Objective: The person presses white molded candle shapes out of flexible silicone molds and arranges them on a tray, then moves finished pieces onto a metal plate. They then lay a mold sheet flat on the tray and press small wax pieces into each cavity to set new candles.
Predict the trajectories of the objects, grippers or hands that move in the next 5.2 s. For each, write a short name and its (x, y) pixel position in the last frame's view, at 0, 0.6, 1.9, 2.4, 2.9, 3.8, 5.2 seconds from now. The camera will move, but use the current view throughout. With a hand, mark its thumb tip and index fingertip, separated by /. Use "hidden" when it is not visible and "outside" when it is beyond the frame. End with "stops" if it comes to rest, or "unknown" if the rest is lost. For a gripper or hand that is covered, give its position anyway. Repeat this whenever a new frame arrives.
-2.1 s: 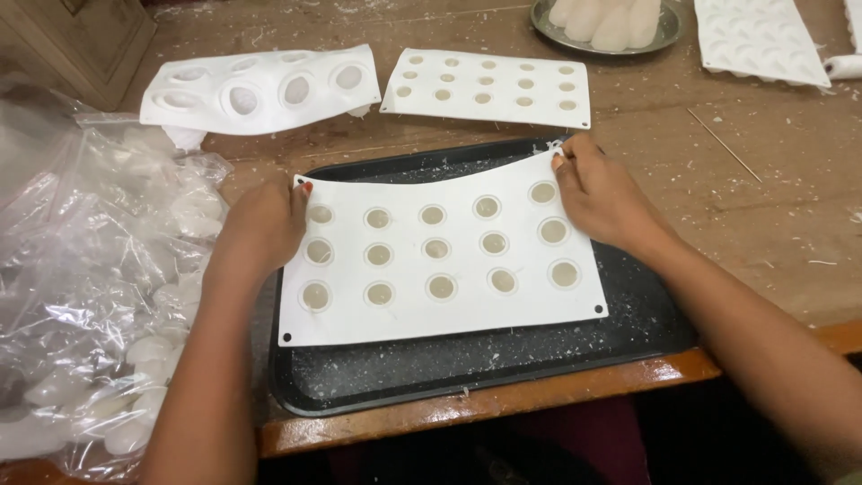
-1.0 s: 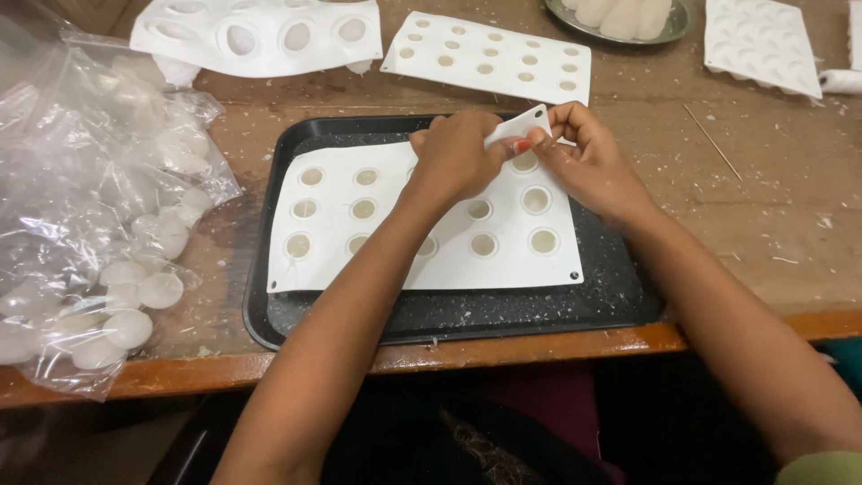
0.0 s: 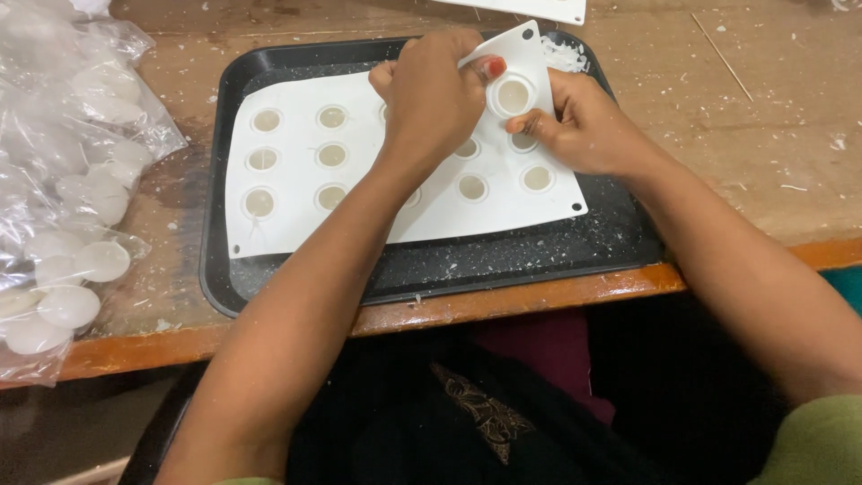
left hand: (490, 62)/(485, 53) (490, 61)/(486, 61) (513, 164)/(530, 89) (504, 155)/(529, 97) (505, 155)/(525, 96) (491, 115)/(508, 88) (264, 76)/(236, 81)
right hand: (510, 124)/(503, 113) (509, 128)/(504, 116) (529, 148)/(518, 147) (522, 162)/(507, 146) (520, 163)/(507, 147) (517, 132)/(527, 150) (523, 79)/(535, 84)

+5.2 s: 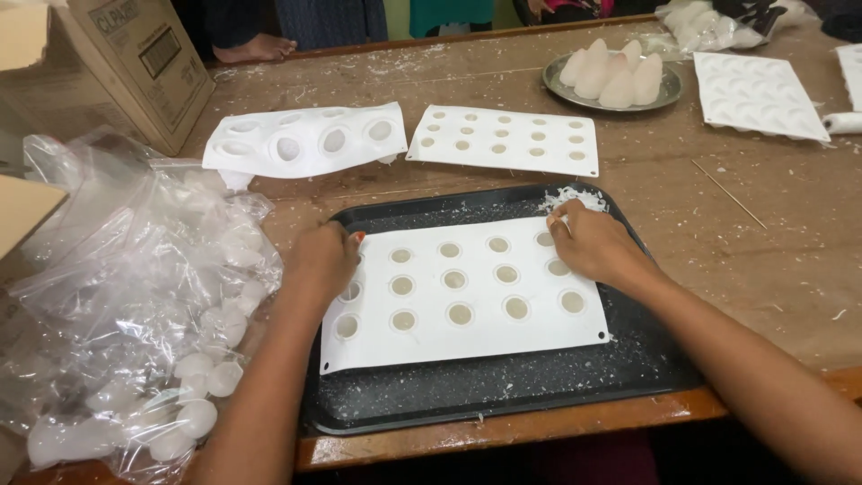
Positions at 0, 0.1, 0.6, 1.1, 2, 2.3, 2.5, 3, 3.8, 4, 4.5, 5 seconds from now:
white silicone mold with fifteen round cavities: (455, 280) (453, 278) (484, 286) (486, 299) (478, 307) (478, 299) (472, 284) stops
left hand: (358, 235)/(337, 239) (357, 234)/(338, 245) (378, 235)/(361, 257) (395, 253)/(380, 254) (382, 265)/(376, 266) (380, 254)/(374, 253) (371, 237)/(367, 232) (375, 261)/(346, 285) (399, 276)/(409, 248) (404, 280)/(417, 254) (413, 278)/(415, 264) (409, 273)/(410, 265)
right hand: (554, 224)/(564, 225) (554, 223)/(569, 231) (571, 219)/(587, 231) (541, 244)/(548, 235) (558, 236)/(560, 238) (556, 230)/(555, 232) (554, 226)/(557, 224) (578, 247)/(602, 261) (550, 245)/(559, 239) (542, 249)/(551, 244) (530, 250)/(541, 246) (534, 253)/(540, 249)

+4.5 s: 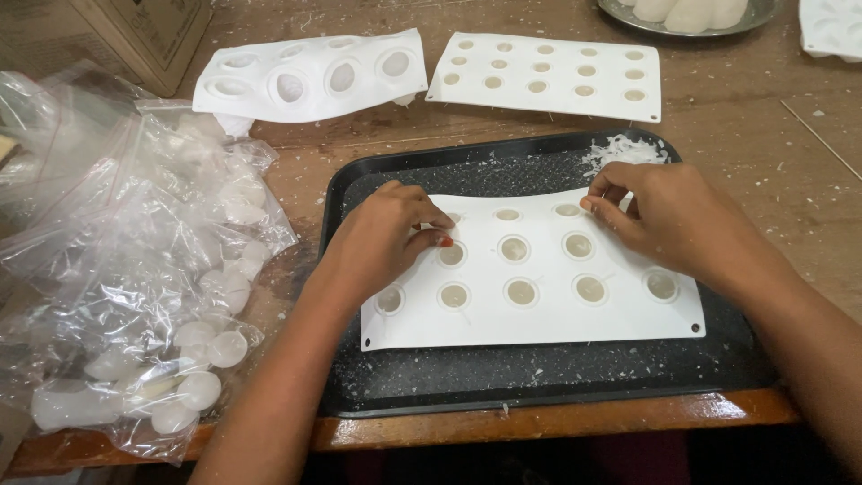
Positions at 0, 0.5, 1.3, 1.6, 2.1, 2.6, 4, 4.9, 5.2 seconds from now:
white silicone mold with fifteen round cavities: (513, 251) (517, 252) (533, 246) (533, 246) (533, 246) (522, 261) (514, 297) (517, 278) (517, 277)
left hand: (446, 242)/(448, 225) (442, 236)/(443, 226) (625, 135)/(626, 135) (629, 141)/(628, 141) (595, 138)/(614, 112) (496, 361)/(524, 282) (426, 237)/(406, 254) (418, 204)/(421, 219) (416, 201)/(420, 214)
right hand: (586, 211)/(598, 206) (593, 215)/(598, 209) (677, 151)/(688, 144) (687, 148)/(698, 141) (665, 158)/(669, 146) (592, 365)/(574, 300) (565, 212)/(594, 223) (597, 183)/(602, 200) (597, 181)/(600, 195)

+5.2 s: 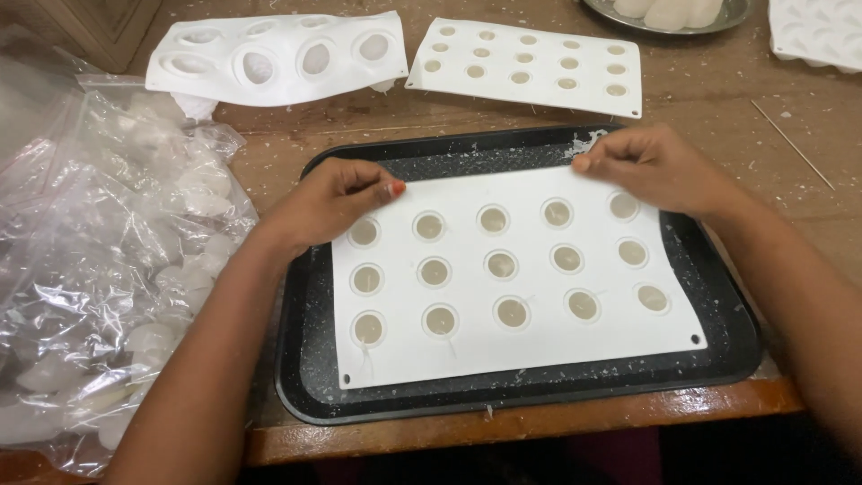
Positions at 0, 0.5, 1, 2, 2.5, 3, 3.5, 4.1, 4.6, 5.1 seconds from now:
white silicone mold with fifteen round cavities: (501, 265) (499, 265) (501, 271) (496, 273) (495, 272) (496, 274) (490, 275) (491, 267) (495, 271) (480, 248)
left hand: (397, 186)/(401, 200) (394, 190)/(398, 205) (396, 196)/(394, 214) (393, 209)/(394, 224) (399, 210)/(395, 226) (405, 212)/(382, 227) (392, 202)/(385, 215) (387, 200)/(387, 206) (355, 210)/(313, 264) (342, 176)/(320, 179)
right hand: (581, 168)/(583, 182) (580, 166)/(588, 188) (580, 168)/(587, 194) (567, 178)/(587, 207) (566, 182)/(579, 202) (557, 190)/(578, 195) (565, 172)/(592, 204) (564, 169)/(566, 195) (616, 212)/(654, 230) (613, 161)/(632, 171)

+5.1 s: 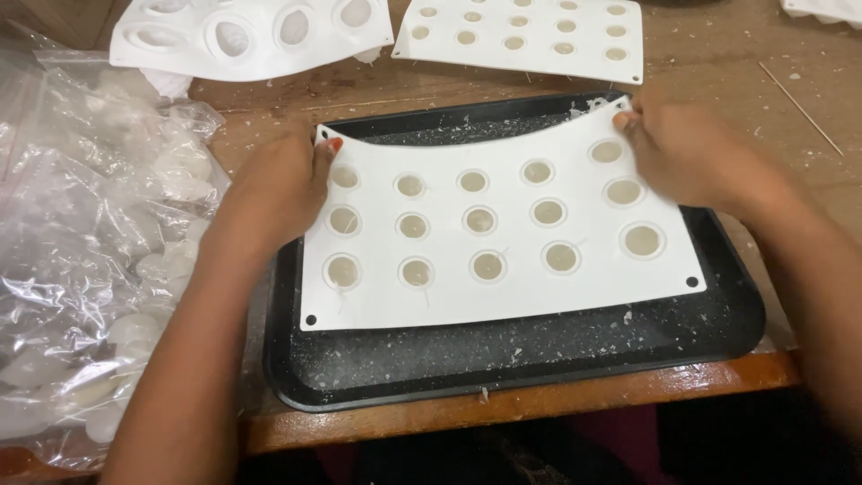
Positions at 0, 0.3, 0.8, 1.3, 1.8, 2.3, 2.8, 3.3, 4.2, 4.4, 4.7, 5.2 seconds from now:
white silicone mold with fifteen round cavities: (478, 220) (473, 219) (477, 219) (476, 223) (475, 229) (476, 235) (472, 235) (475, 228) (476, 231) stops
left hand: (330, 144)/(308, 148) (323, 155)/(301, 162) (330, 159)/(305, 166) (417, 356)/(390, 305) (407, 302)/(398, 287) (404, 332)/(402, 313) (390, 310)/(386, 292) (361, 166)/(358, 159) (342, 167)/(348, 159) (340, 170)/(347, 160) (338, 171)/(344, 160) (338, 182)/(343, 167)
right hand: (620, 125)/(639, 135) (615, 129)/(635, 141) (609, 144)/(630, 158) (593, 340)/(580, 285) (599, 278)/(584, 266) (604, 304)/(593, 298) (617, 282)/(604, 270) (576, 158)/(575, 145) (603, 137)/(593, 132) (600, 146)/(592, 141) (601, 144)/(595, 138) (592, 152)/(590, 149)

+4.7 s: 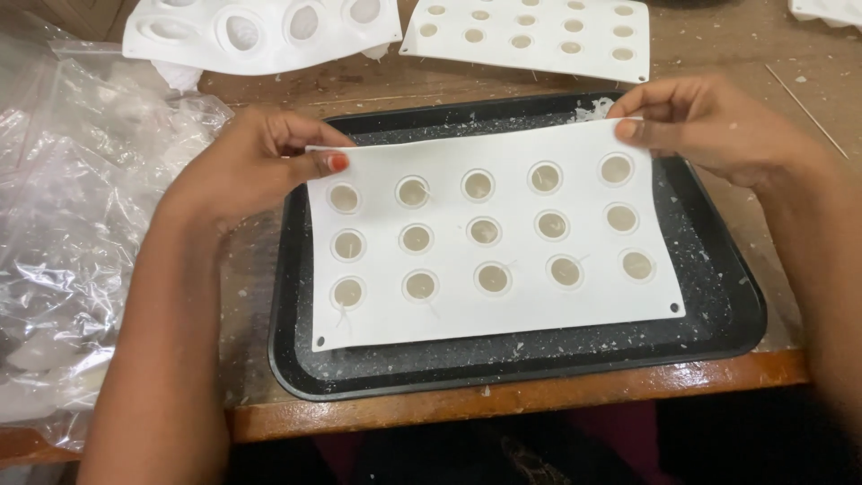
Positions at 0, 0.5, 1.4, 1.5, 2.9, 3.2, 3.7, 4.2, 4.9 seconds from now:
left hand: (348, 164)/(355, 154) (348, 175)/(354, 161) (342, 194)/(322, 177) (342, 196)/(323, 177) (402, 220)/(413, 208) (393, 211)/(407, 202) (324, 166)/(327, 165) (370, 164)/(363, 165) (346, 155)/(352, 150)
right hand: (612, 140)/(606, 135) (603, 149)/(601, 146) (609, 148)/(634, 128) (610, 148)/(635, 128) (609, 153)/(628, 139) (609, 152)/(628, 140) (604, 156)/(623, 133) (578, 148)/(577, 144) (599, 121)/(590, 125)

